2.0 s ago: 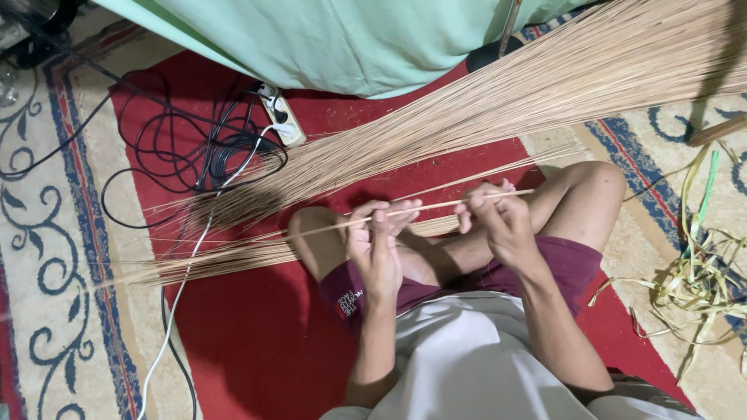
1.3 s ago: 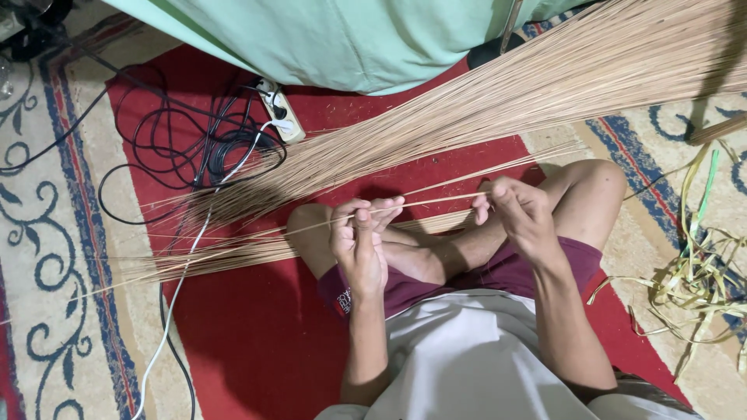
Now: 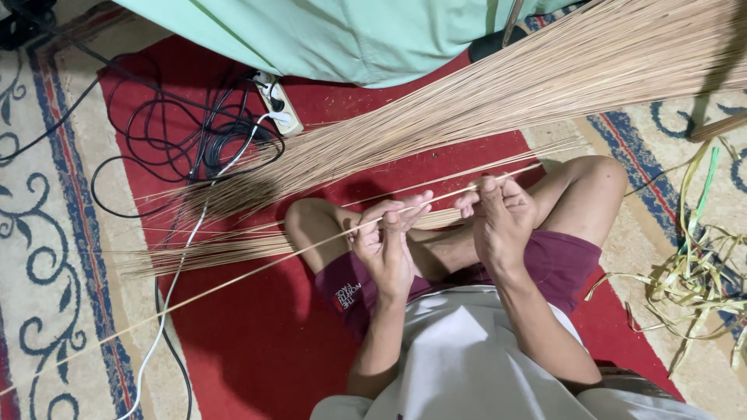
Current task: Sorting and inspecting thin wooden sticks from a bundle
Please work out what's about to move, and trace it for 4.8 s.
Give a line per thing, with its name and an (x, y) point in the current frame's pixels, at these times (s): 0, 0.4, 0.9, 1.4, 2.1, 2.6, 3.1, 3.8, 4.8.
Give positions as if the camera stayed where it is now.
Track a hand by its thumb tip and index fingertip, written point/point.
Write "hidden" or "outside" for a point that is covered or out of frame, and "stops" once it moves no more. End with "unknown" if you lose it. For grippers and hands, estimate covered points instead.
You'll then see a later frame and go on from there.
thin wooden stick: (268, 265) (273, 260) (278, 248) (281, 244) (283, 240) (286, 232) (283, 235) (290, 237) (288, 217)
left hand: (391, 210)/(402, 204) (389, 207)/(399, 199) (387, 205)/(399, 196) (386, 207)/(397, 199) (381, 204)/(391, 195) (383, 202)/(394, 192) (378, 201)/(389, 193) (410, 202)/(419, 202) (387, 193)/(402, 185)
right hand: (488, 176)/(476, 184) (486, 175)/(472, 185) (459, 203)/(454, 210) (517, 166)/(489, 180) (499, 169)/(482, 179) (450, 202)/(445, 215) (443, 243)/(450, 260) (506, 169)/(491, 172) (532, 159)/(523, 168)

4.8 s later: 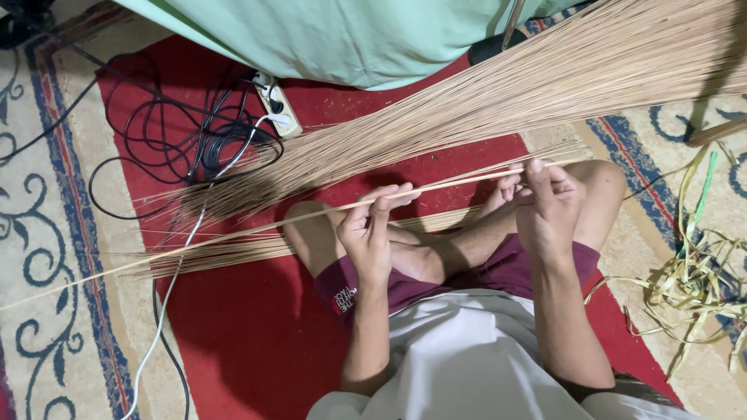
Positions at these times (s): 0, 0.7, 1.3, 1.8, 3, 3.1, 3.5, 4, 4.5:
thin wooden stick: (286, 222) (304, 210) (284, 225) (279, 228) (359, 196) (358, 195) (360, 197) hidden hidden
left hand: (386, 197)/(401, 188) (368, 205)/(367, 177) (334, 209)/(360, 212) (327, 213)/(355, 214) (257, 197)/(267, 203) (263, 208)/(271, 213) (329, 175)/(329, 171) (375, 197)/(378, 191) (373, 196)/(380, 195)
right hand: (532, 162)/(522, 172) (529, 163)/(517, 170) (532, 165)/(511, 166) (519, 170)/(500, 170) (570, 136)/(599, 139) (569, 141)/(600, 131) (513, 158)/(510, 143) (498, 164)/(502, 160) (499, 161)/(499, 159)

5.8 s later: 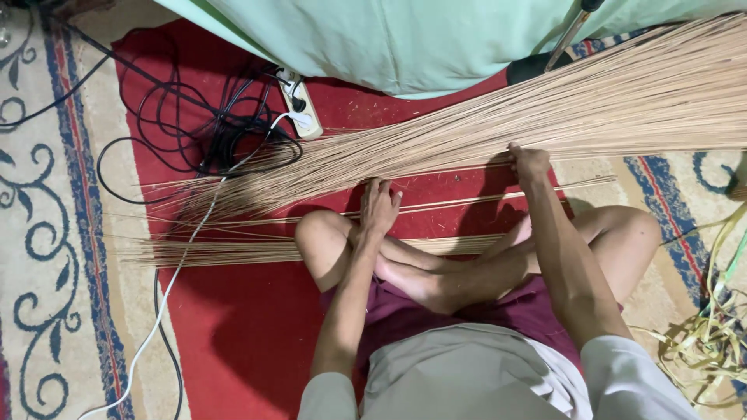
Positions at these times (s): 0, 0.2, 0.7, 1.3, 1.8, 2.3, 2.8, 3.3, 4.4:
thin wooden stick: hidden (491, 150) (517, 164) (567, 175) (550, 183) (543, 197) (549, 204) (487, 216) (434, 236)
left hand: (400, 194)/(390, 183) (389, 174)/(389, 182) (324, 192)/(336, 182) (384, 212)/(407, 207) (388, 229)/(409, 223) (377, 246)/(401, 237) (365, 244)/(389, 234) (397, 245)/(425, 240) (367, 243)/(393, 238)
right hand: (513, 146)/(509, 155) (527, 134)/(525, 142) (590, 136)/(582, 143) (541, 171)/(536, 180) (451, 211)/(444, 216) (426, 227)/(418, 233) (441, 217)/(424, 223) (446, 220)/(433, 211) (462, 225)/(456, 206)

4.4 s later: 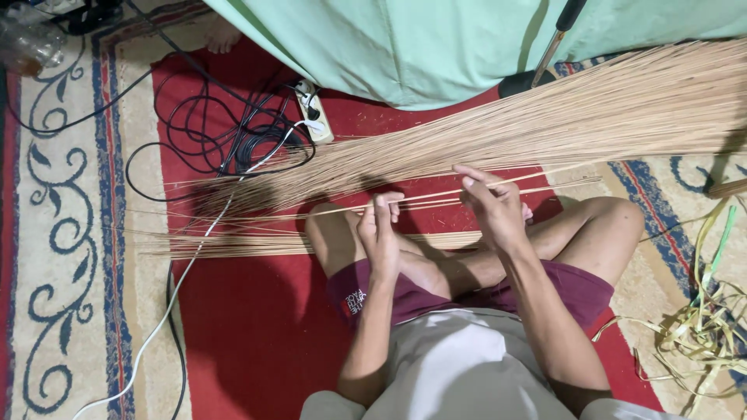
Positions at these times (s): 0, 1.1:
thin wooden stick: (438, 194) (400, 210)
left hand: (379, 198)/(402, 196) (400, 207)/(428, 209)
right hand: (463, 183)/(457, 168) (481, 196)/(476, 177)

